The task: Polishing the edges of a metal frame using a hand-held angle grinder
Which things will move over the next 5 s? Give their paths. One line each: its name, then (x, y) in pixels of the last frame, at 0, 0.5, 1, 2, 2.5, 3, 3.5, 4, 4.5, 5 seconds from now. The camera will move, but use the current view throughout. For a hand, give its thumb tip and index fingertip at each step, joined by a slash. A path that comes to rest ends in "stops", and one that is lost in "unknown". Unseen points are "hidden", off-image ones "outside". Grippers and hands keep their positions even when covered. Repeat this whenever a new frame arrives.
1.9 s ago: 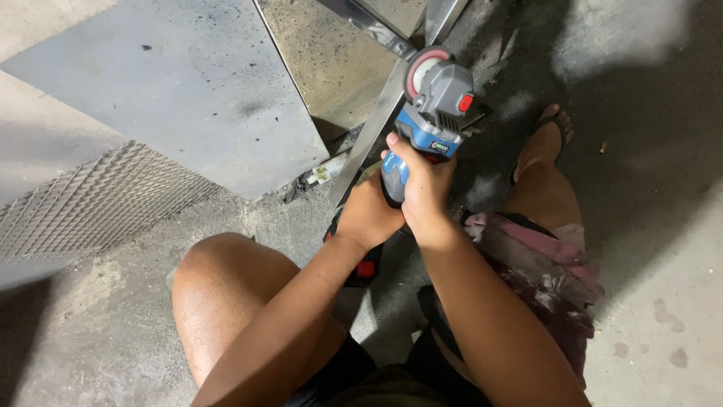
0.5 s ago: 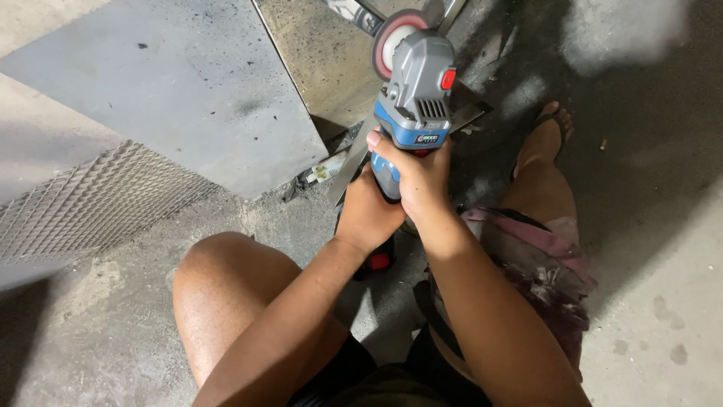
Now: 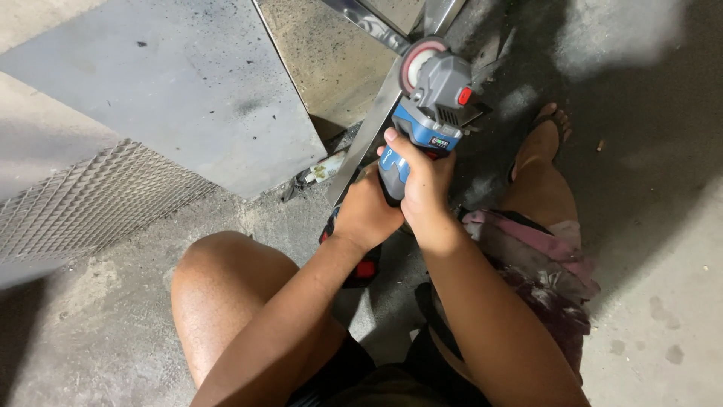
left hand: (411, 199)/(383, 169) (413, 201)/(384, 171) (411, 203)/(385, 173) (397, 202)/(377, 171) (396, 199)/(374, 168) (398, 197)/(374, 164) (395, 198)/(372, 169) (390, 201)/(371, 169) (390, 201)/(371, 168) (401, 202)/(374, 171)
right hand: (388, 127)/(409, 125) (365, 131)/(387, 123) (370, 129)/(388, 126) (388, 127)/(406, 126) (385, 126)/(411, 124) (385, 123)/(411, 119) (389, 123)/(413, 122) (393, 126)/(409, 126) (392, 123)/(410, 124) (383, 127)/(406, 124)

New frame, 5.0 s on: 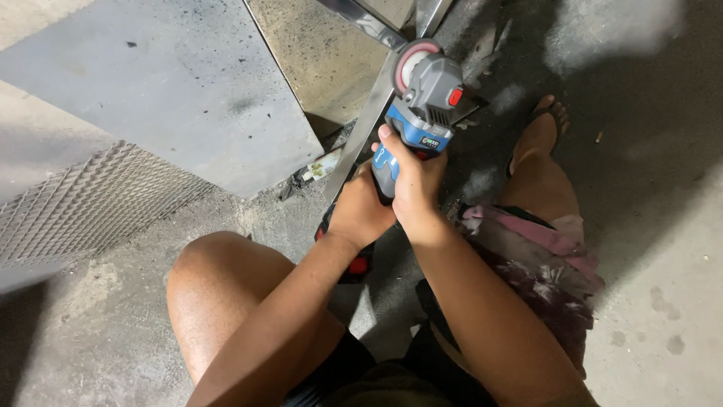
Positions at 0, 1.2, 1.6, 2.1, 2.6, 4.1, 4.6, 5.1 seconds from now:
right hand: (382, 125)/(405, 121) (391, 124)/(413, 122) (388, 123)/(414, 117) (379, 122)/(416, 109) (391, 121)/(420, 115) (395, 111)/(422, 108) stops

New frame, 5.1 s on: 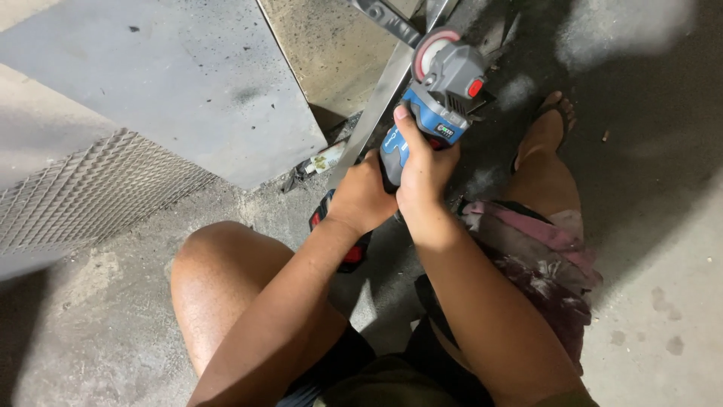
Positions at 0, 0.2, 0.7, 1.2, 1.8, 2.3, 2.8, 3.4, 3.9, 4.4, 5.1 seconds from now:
right hand: (399, 107)/(430, 103) (391, 107)/(426, 98) (399, 109)/(424, 106) (381, 115)/(412, 106) (379, 118)/(416, 106) (396, 116)/(419, 115) (387, 117)/(418, 109) (396, 115)/(422, 110) (398, 110)/(424, 108) (393, 111)/(419, 106) (379, 115)/(416, 105)

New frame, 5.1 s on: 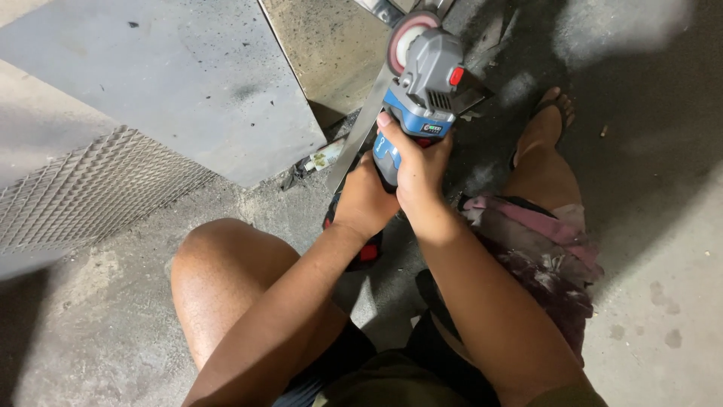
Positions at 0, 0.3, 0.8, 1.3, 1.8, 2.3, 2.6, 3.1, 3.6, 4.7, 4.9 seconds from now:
left hand: (405, 186)/(377, 155) (402, 185)/(373, 154) (407, 182)/(375, 156) (414, 180)/(379, 159) (419, 179)/(380, 161) (423, 178)/(382, 163) (424, 179)/(385, 163) (421, 181)/(380, 162) (415, 185)/(382, 166) (401, 184)/(377, 154) (394, 188)/(373, 156)
right hand: (377, 112)/(414, 101) (390, 111)/(414, 109) (381, 117)/(407, 112) (361, 115)/(404, 96) (351, 122)/(387, 90) (356, 122)/(384, 92) (352, 120)/(395, 92) (347, 118)/(390, 87) (365, 115)/(404, 100) (395, 104)/(420, 100) (397, 105)/(418, 103)

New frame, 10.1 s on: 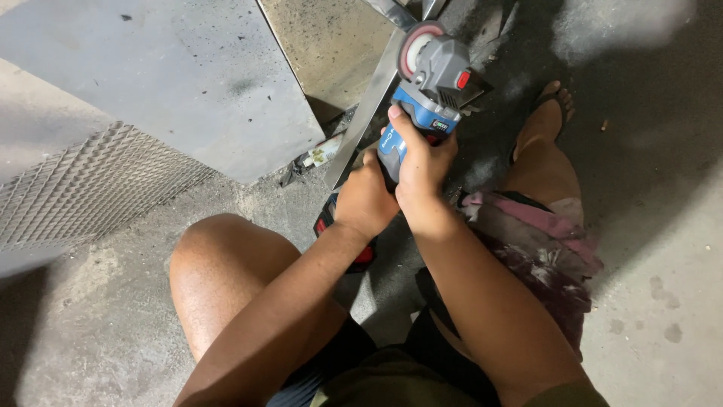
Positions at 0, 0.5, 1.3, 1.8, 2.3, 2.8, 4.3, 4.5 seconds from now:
blue and gray cordless angle grinder: (407, 124) (408, 123) (413, 120) (400, 117) (405, 112) (390, 112) (388, 119) (392, 121)
left hand: (398, 187)/(372, 157) (405, 186)/(374, 156) (411, 187)/(381, 163) (414, 175)/(375, 151) (413, 178)/(376, 150) (414, 170)/(366, 145) (418, 174)/(368, 149) (418, 176)/(371, 151)
right hand: (392, 108)/(421, 103) (389, 105)/(421, 98) (391, 101)/(425, 93) (361, 102)/(407, 82) (373, 97)/(414, 82) (342, 108)/(396, 74) (342, 111)/(391, 83) (349, 115)/(395, 90)

